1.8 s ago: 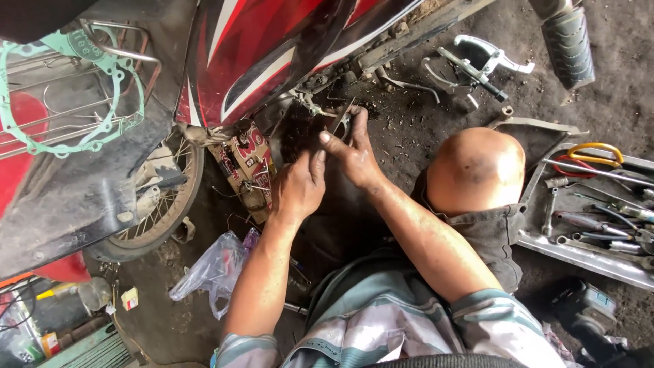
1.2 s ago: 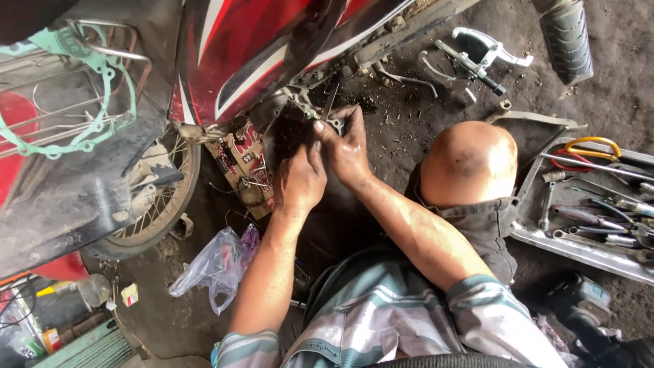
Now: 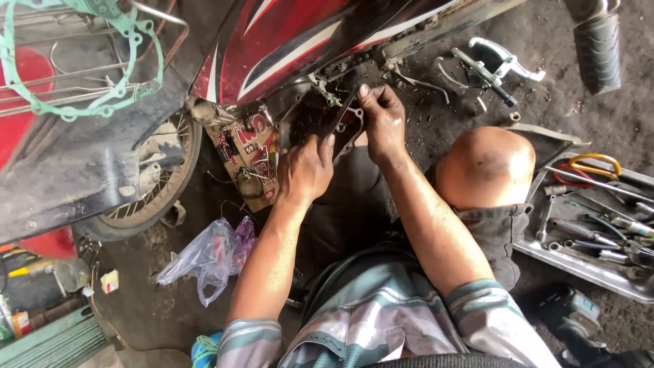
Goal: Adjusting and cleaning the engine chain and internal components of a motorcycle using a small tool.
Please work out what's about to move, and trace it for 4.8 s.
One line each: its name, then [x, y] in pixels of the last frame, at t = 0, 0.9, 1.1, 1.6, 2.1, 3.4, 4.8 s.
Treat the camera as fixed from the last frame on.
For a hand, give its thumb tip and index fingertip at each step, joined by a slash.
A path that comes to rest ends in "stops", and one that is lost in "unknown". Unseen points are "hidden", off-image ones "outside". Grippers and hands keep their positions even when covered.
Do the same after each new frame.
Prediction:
thin metal scraper blade: [339, 117] [338, 115] [341, 117] [336, 110] [340, 114] [292, 125] [327, 97]
dark metal engine side cover: [321, 121] [322, 118] [322, 117] [319, 116] [325, 122] [312, 143] [310, 125]
left hand: [334, 139]/[322, 153] [331, 133]/[331, 151] [330, 139]/[326, 156] [329, 132]/[327, 153] [333, 135]/[329, 156] [283, 158]/[281, 147] [327, 142]/[328, 140]
right hand: [358, 86]/[360, 101] [356, 76]/[368, 95] [357, 84]/[368, 99] [349, 74]/[366, 91] [351, 78]/[362, 95] [322, 114]/[332, 95] [314, 112]/[356, 101]

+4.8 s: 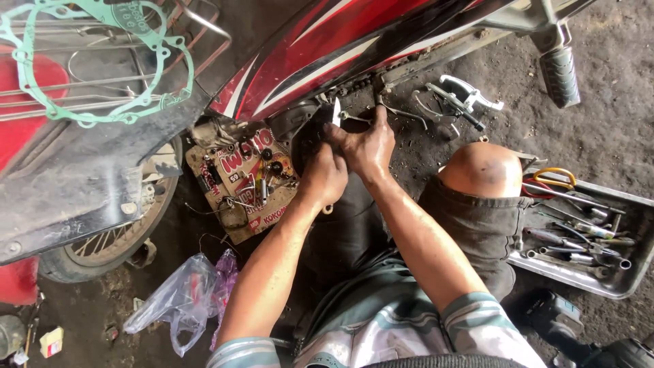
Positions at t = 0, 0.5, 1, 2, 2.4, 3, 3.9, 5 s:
thin metal scraper blade: [336, 117] [332, 118] [335, 111] [330, 113] [334, 110] [328, 111] [335, 111] [337, 133]
left hand: [337, 158]/[336, 157] [336, 157]/[334, 155] [335, 153]/[333, 155] [338, 145]/[333, 143] [341, 145]/[336, 147] [333, 149]/[330, 147] [338, 148]/[337, 144] [332, 152]/[317, 162]
right hand: [328, 128]/[364, 119] [326, 131]/[369, 116] [327, 122]/[361, 116] [329, 131]/[354, 112] [329, 126]/[354, 114] [328, 130]/[358, 116] [331, 127]/[358, 123] [336, 140]/[361, 114]

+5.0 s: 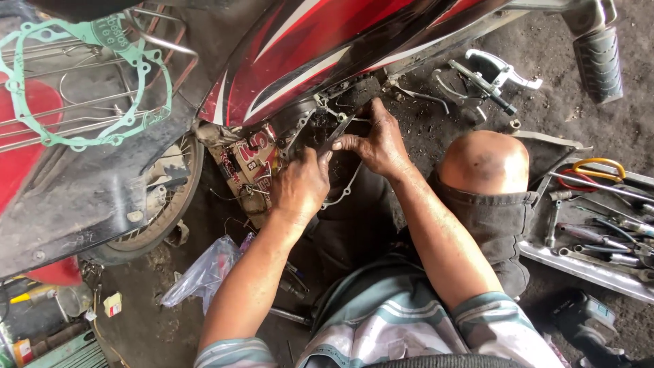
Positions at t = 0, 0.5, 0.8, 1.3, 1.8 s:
thin metal scraper blade: [335, 135] [340, 128] [339, 126] [320, 125] [342, 126]
dark metal engine side cover: [322, 145] [326, 140] [325, 139] [339, 160] [322, 139]
left hand: [329, 156]/[316, 165] [329, 153]/[319, 159] [331, 148]/[319, 155] [316, 148]/[309, 155] [335, 151]/[329, 164]
right hand: [331, 145]/[359, 115] [333, 139]/[363, 116] [335, 133]/[365, 116] [330, 139]/[369, 102] [334, 136]/[355, 120]

